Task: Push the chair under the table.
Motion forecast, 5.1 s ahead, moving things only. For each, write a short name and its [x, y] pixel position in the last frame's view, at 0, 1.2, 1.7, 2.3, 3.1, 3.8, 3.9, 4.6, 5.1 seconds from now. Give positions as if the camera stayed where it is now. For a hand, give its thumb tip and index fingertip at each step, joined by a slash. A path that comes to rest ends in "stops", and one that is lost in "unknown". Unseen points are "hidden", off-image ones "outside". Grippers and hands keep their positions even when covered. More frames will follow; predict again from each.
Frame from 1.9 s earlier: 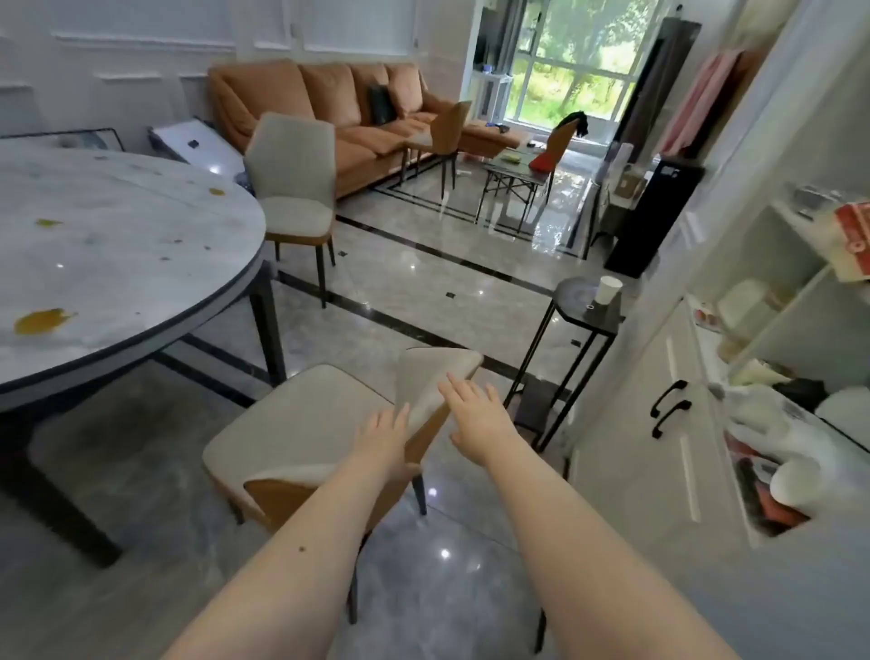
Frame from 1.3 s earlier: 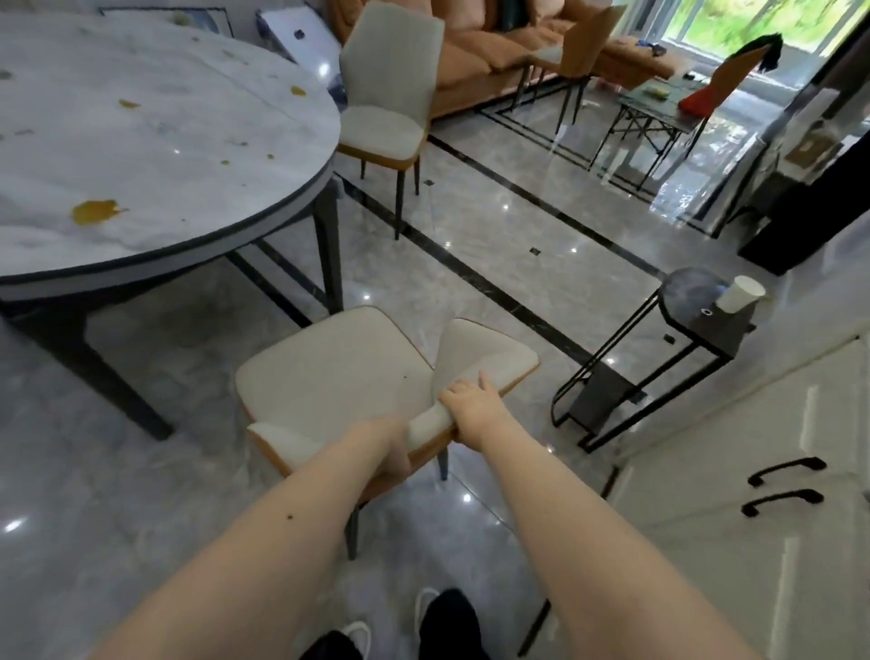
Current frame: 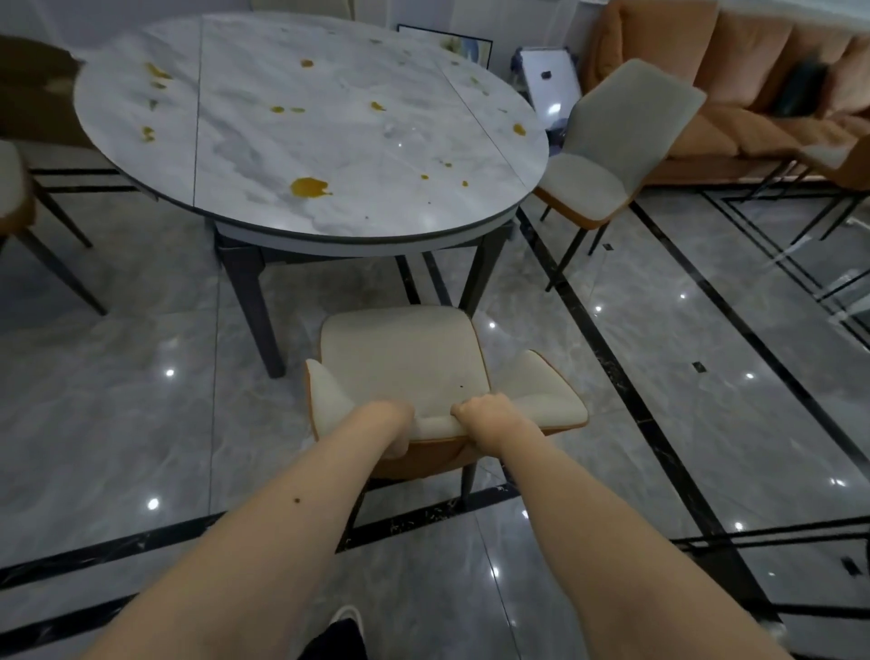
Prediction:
beige and orange dining chair: [419, 395] [423, 353] [417, 325] [410, 318] [448, 319] stops
left hand: [389, 449]/[394, 432] [396, 369]/[391, 357] [394, 336]/[394, 327] [404, 327]/[392, 306] [649, 239]/[632, 230] [696, 159]/[686, 158] [704, 158]/[694, 156] [733, 109]/[725, 108] [695, 74]/[689, 79]
right hand: [473, 426]/[460, 417] [483, 367]/[475, 349] [482, 330]/[470, 315] [472, 319]/[462, 296] [681, 242]/[673, 221] [715, 167]/[713, 154] [724, 164]/[723, 152] [762, 120]/[759, 110] [719, 79]/[712, 71]

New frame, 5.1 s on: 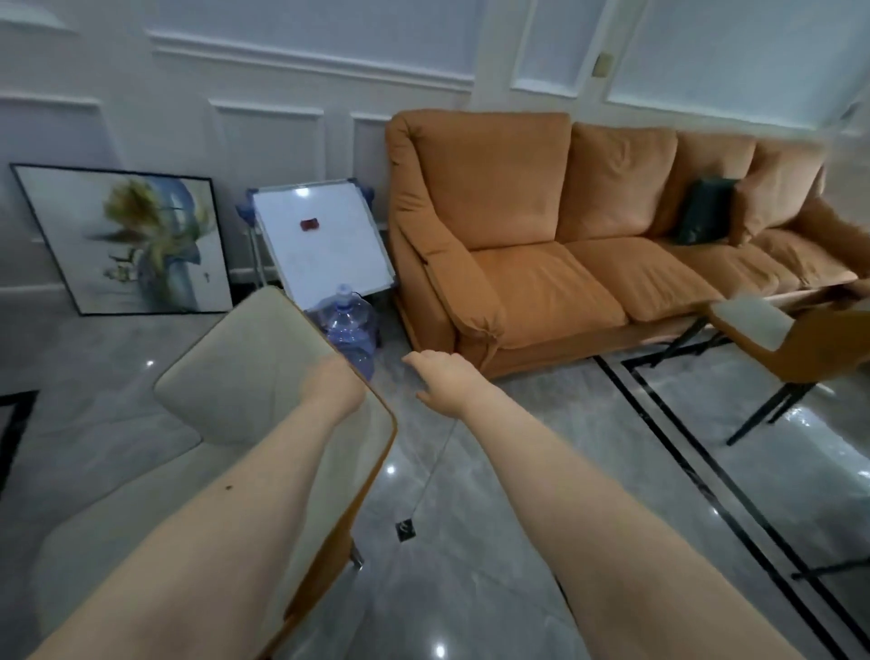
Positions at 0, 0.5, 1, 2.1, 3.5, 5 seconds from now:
beige and orange dining chair: [231, 442] [228, 444] [235, 458] [267, 440] outside outside
left hand: [347, 375]/[350, 373] [354, 358]/[310, 356] [350, 362]/[322, 373] [337, 370]/[317, 389] outside [4, 188]/outside
right hand: [417, 387]/[407, 354] [342, 316]/[307, 307] [312, 336]/[283, 347] [324, 358]/[283, 349] outside [53, 192]/[25, 182]

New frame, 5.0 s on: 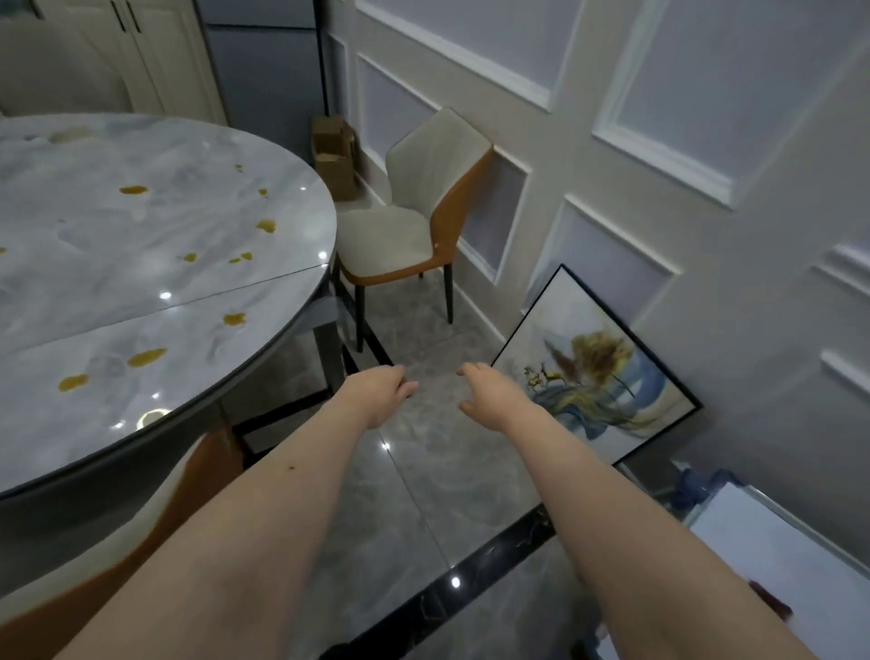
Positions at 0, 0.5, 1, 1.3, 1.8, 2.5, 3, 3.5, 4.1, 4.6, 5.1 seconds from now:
beige and orange dining chair: [415, 211] [415, 211] [415, 211] [415, 211] [418, 185] [420, 200] [421, 198] [389, 201] [374, 195] [365, 159] [365, 159]
left hand: [418, 380]/[401, 388] [447, 265]/[436, 269] [469, 201]/[462, 203] [481, 165]/[473, 166] [473, 163]/[467, 154] [467, 183]/[457, 180] [454, 190]/[448, 189] [413, 200]/[408, 200] [392, 199]/[383, 198] [398, 134]/[390, 138] [381, 102]/[376, 107]
right hand: [459, 401]/[459, 368] [489, 280]/[489, 263] [498, 208]/[499, 197] [499, 168]/[497, 158] [489, 140]/[490, 136] [474, 142]/[482, 135] [468, 149]/[478, 141] [430, 156]/[440, 147] [402, 157]/[413, 151] [411, 124]/[410, 128] [395, 99]/[394, 102]

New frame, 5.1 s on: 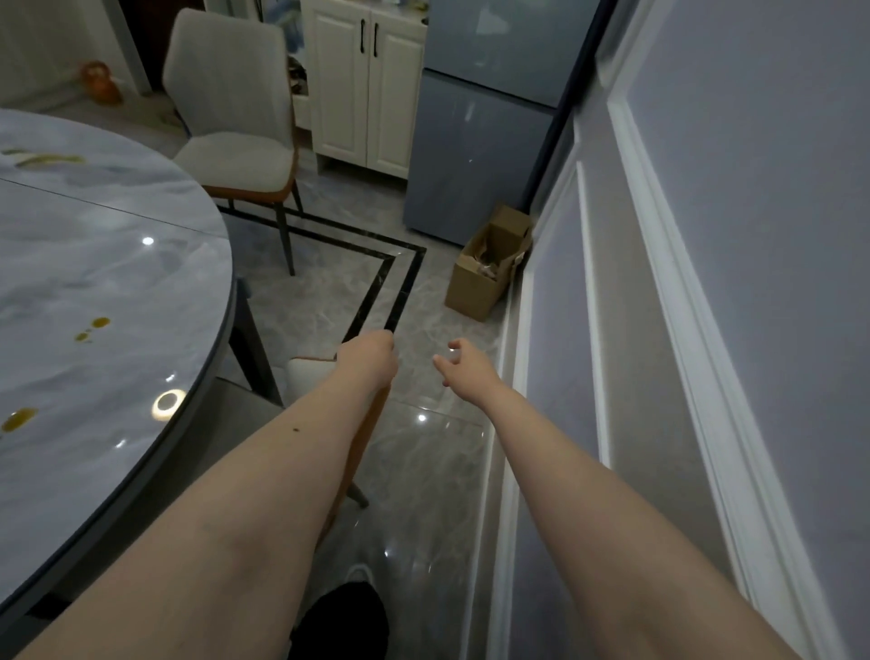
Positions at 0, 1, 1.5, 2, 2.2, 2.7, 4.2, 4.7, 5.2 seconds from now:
left hand: [391, 347]/[386, 344] [394, 198]/[385, 202] [372, 138]/[365, 141] [357, 89]/[351, 92] [349, 72]/[344, 74] [289, 33]/[284, 36] [226, 23]/[230, 41] [238, 11]/[235, 37] [238, 31]/[233, 36]
right hand: [431, 353]/[448, 343] [418, 188]/[418, 184] [392, 130]/[393, 128] [374, 83]/[376, 82] [366, 63]/[368, 64] [314, 37]/[315, 38] [215, 20]/[208, 22] [223, 30]/[216, 35] [213, 26]/[212, 32]

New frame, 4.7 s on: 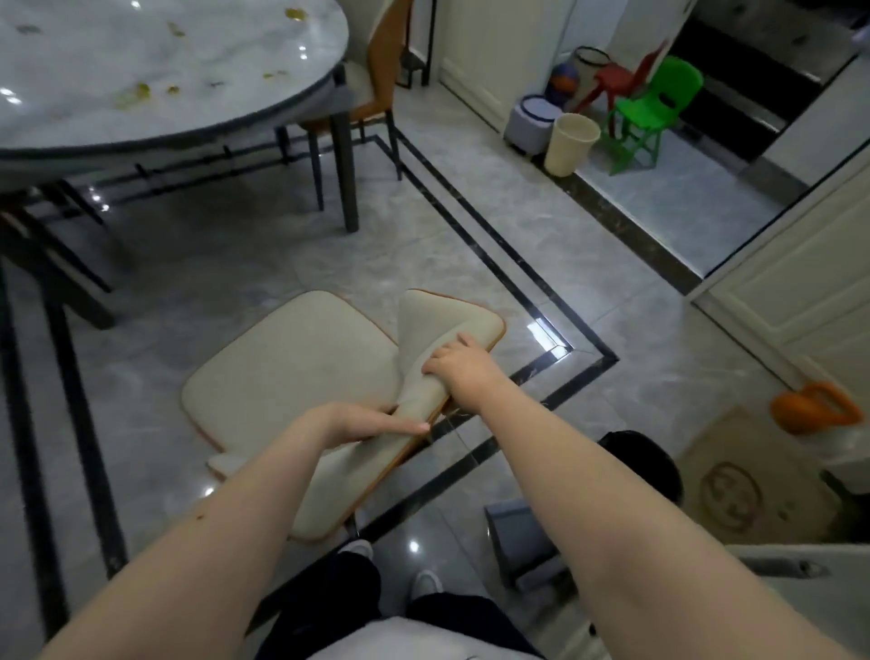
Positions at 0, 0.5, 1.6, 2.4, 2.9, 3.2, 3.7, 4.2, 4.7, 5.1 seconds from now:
beige and orange dining chair: [347, 401] [340, 382] [250, 266] [241, 229] [232, 217] [214, 218] outside stops
left hand: [435, 427]/[419, 418] [411, 419]/[403, 402] [220, 228]/[220, 206] [205, 168]/[192, 153] [228, 144]/[219, 136] [271, 132]/[267, 121] [401, 94]/[394, 86] [440, 58]/[433, 52] [441, 14]/[437, 10] outside
right hand: [445, 396]/[424, 369] [438, 366]/[430, 363] [278, 216]/[270, 203] [260, 159]/[248, 137] [278, 145]/[264, 128] [327, 122]/[319, 110] [424, 99]/[419, 83] [464, 66]/[459, 56] [466, 10]/outside outside

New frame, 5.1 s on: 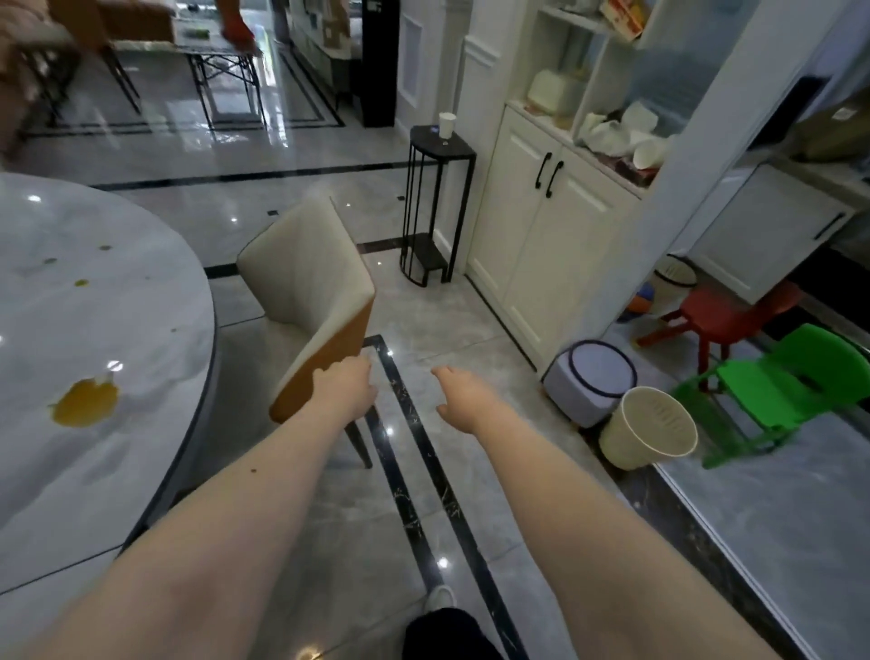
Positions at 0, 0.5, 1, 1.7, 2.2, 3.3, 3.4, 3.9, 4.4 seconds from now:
beige and orange dining chair: [299, 320] [299, 320] [311, 287] [301, 316] [294, 311] [299, 300] [294, 300] [286, 312] [290, 314]
left hand: [374, 379]/[369, 371] [371, 261]/[350, 270] [372, 255]/[331, 271] [363, 268]/[343, 278] [352, 264]/[336, 271] [351, 260]/[342, 267] [344, 260]/[336, 267] [337, 273]/[329, 276] [344, 278]/[334, 279]
right hand: [436, 402]/[434, 369] [401, 265]/[384, 242] [352, 227]/[321, 216] [337, 226]/[318, 231] [326, 220]/[308, 228] [331, 216]/[317, 223] [325, 217]/[312, 223] [313, 228]/[302, 232] [321, 229]/[308, 233]

